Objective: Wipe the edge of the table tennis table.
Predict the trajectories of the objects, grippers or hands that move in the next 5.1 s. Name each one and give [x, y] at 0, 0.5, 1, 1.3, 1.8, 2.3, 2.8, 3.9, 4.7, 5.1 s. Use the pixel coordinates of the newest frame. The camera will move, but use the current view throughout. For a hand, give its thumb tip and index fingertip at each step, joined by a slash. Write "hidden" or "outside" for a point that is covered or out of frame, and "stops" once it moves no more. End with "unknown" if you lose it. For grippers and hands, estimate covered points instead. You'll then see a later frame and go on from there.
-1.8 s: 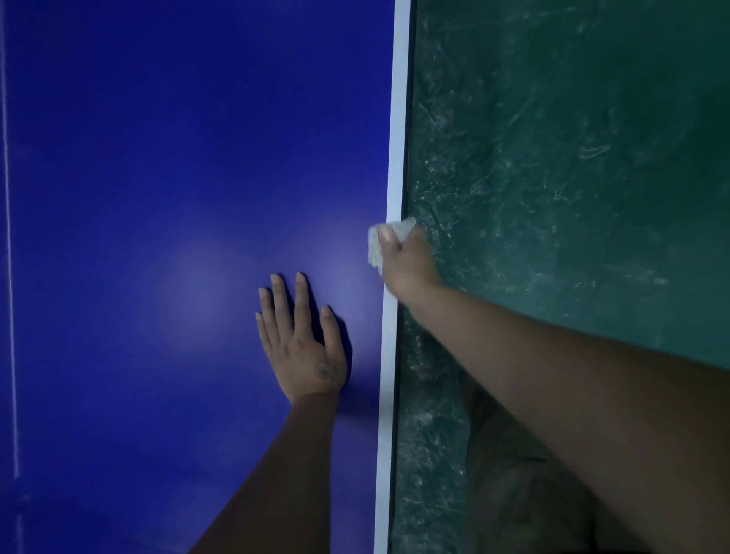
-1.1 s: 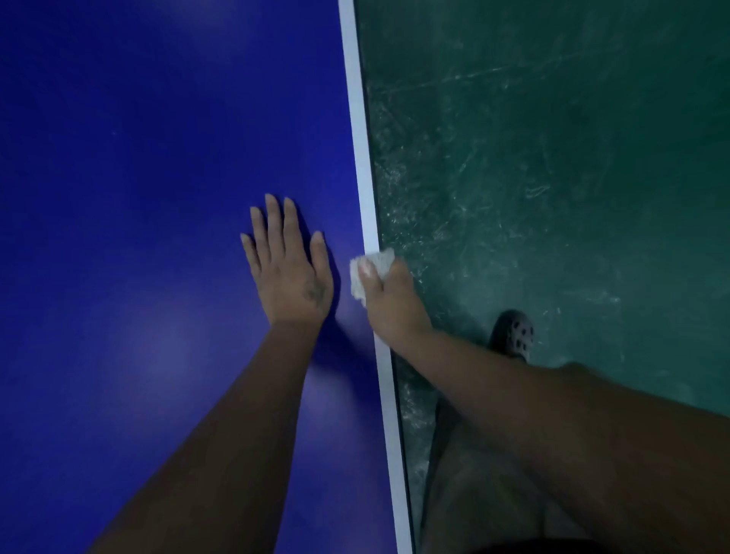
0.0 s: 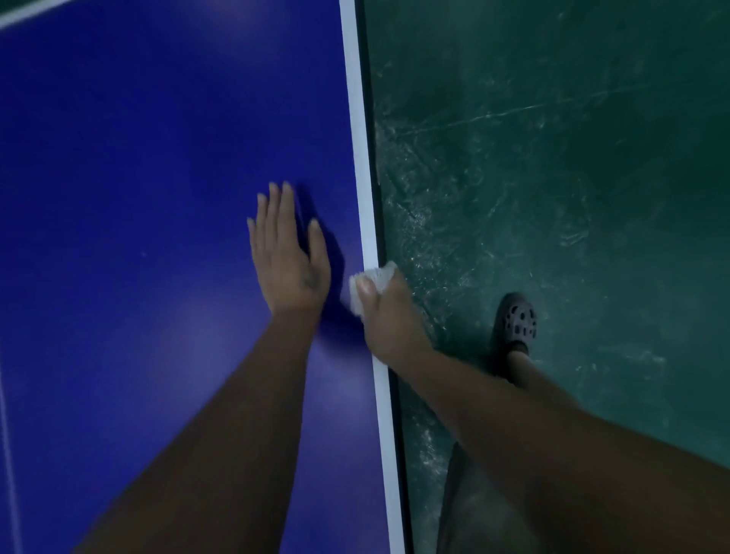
small white cleaning cloth: [370, 287] [361, 210] [363, 206] [354, 123] [358, 153] [355, 116] outside outside outside outside
left hand: [305, 220]/[277, 189] [305, 155]/[276, 118] [301, 155]/[276, 119] [301, 151]/[277, 117] [302, 154]/[278, 120] [302, 154]/[277, 120] [288, 127]/[256, 105] outside/[178, 15] outside/[180, 17] outside/[179, 16]
right hand: [363, 275]/[384, 264] [355, 197]/[372, 209] [353, 199]/[385, 192] [349, 101]/[374, 123] [346, 135]/[376, 154] [340, 92]/[366, 112] outside outside outside outside

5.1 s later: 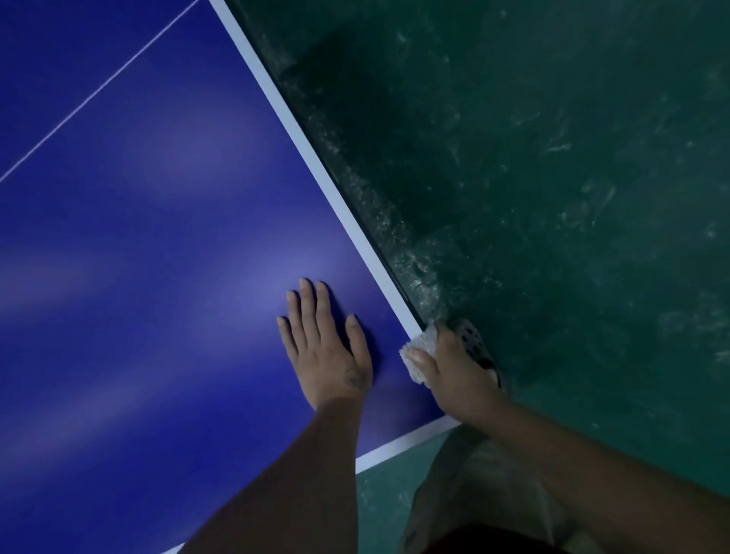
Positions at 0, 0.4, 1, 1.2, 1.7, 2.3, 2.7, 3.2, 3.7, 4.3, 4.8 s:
small white cleaning cloth: [421, 352] [377, 277] [347, 231] [346, 231] [310, 170] [284, 125] [296, 141] [260, 85] [236, 46] [220, 9] outside
left hand: [341, 318]/[309, 287] [341, 318]/[312, 285] [326, 306]/[303, 282] [269, 201]/[246, 183] [247, 167]/[217, 157] [245, 170]/[213, 158] [246, 172]/[214, 158] [245, 174]/[216, 163] outside stops
right hand: [411, 349]/[424, 338] [367, 268]/[384, 271] [331, 217]/[359, 224] [333, 218]/[359, 224] [293, 154]/[323, 163] [271, 114]/[283, 140] [277, 130]/[297, 144] [242, 72]/[262, 100] [217, 24]/[247, 52] outside/[227, 14] outside

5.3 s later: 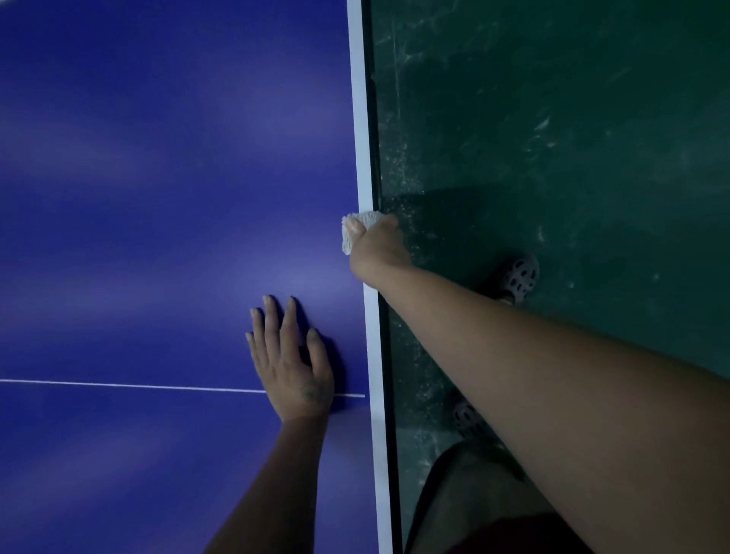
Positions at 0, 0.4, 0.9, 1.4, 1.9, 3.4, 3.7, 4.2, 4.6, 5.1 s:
small white cleaning cloth: [360, 230] [358, 194] [354, 126] [353, 75] [351, 57] [351, 4] outside outside outside outside
left hand: [304, 330]/[285, 300] [305, 105]/[283, 79] [299, 73]/[280, 45] [297, 77]/[278, 48] [299, 76]/[278, 47] [292, 55]/[257, 43] outside outside outside outside
right hand: [352, 213]/[376, 223] [352, 176]/[374, 190] [345, 103]/[370, 126] [342, 64]/[352, 83] [342, 39]/[349, 63] outside/[363, 1] outside outside outside outside

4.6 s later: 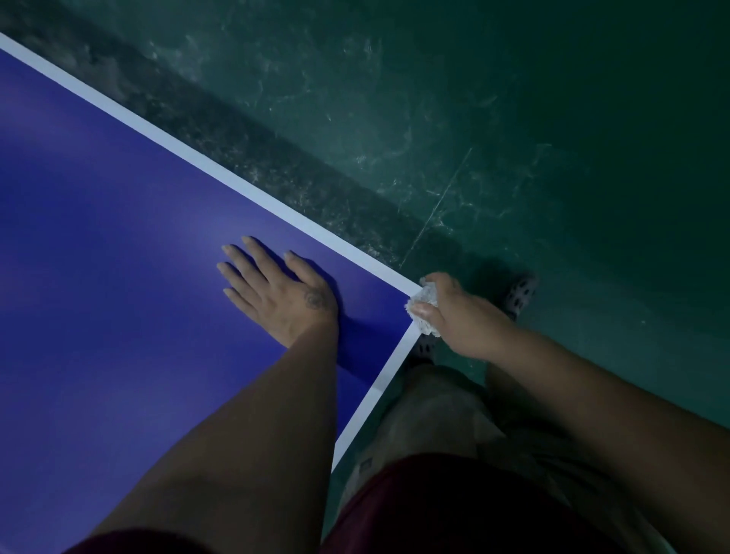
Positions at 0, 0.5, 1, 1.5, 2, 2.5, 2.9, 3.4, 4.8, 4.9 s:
small white cleaning cloth: [424, 308] [369, 274] [351, 270] [358, 270] [332, 251] [259, 207] [243, 200] [228, 191] [82, 101] [52, 81]
left hand: [281, 259]/[239, 245] [273, 259]/[231, 253] [273, 263]/[230, 254] [270, 266]/[229, 255] [270, 271]/[232, 257] [267, 273]/[233, 259] [268, 272]/[233, 259] [126, 187]/[89, 198] [18, 119]/outside [18, 118]/outside
right hand: [415, 302]/[427, 281] [355, 269]/[369, 239] [335, 266]/[354, 253] [338, 264]/[352, 248] [308, 244]/[328, 227] [236, 202]/[257, 190] [217, 194]/[247, 189] [207, 182]/[236, 182] [53, 86]/[97, 92] [21, 68]/[64, 83]

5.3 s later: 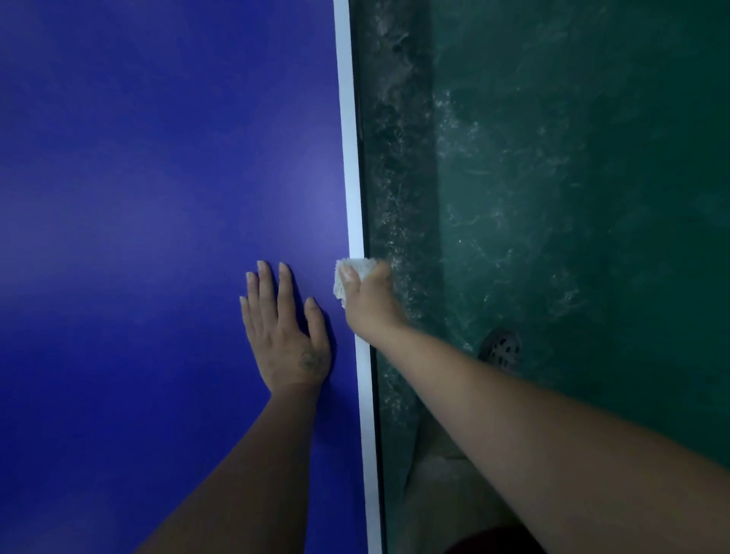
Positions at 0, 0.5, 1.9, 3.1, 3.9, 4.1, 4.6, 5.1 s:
small white cleaning cloth: [354, 278] [354, 271] [338, 18] outside outside outside outside outside
left hand: [300, 301]/[273, 269] [301, 299]/[274, 267] [270, 20]/outside outside outside outside outside outside
right hand: [347, 264]/[364, 271] [345, 253]/[365, 256] outside/[345, 30] outside outside outside outside outside

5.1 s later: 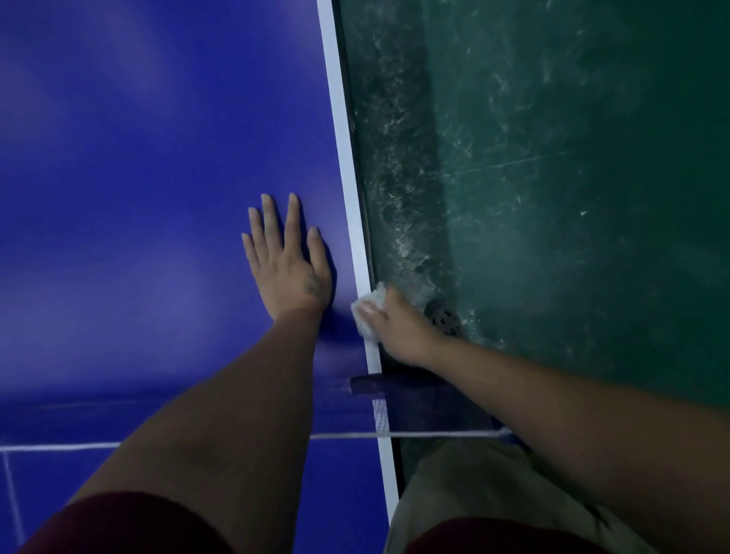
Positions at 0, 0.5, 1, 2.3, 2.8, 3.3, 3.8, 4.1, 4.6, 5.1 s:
small white cleaning cloth: [370, 312] [357, 264] [356, 260] [331, 96] [322, 36] outside outside outside outside outside
left hand: [308, 231]/[286, 198] [306, 229]/[284, 195] [291, 218]/[282, 192] [265, 82]/[234, 57] [264, 82]/[233, 55] [257, 49]/[232, 38] outside outside outside outside
right hand: [360, 300]/[370, 303] [346, 250]/[362, 255] [337, 246]/[356, 256] [313, 72]/[335, 96] [309, 17]/[325, 43] outside outside outside outside outside

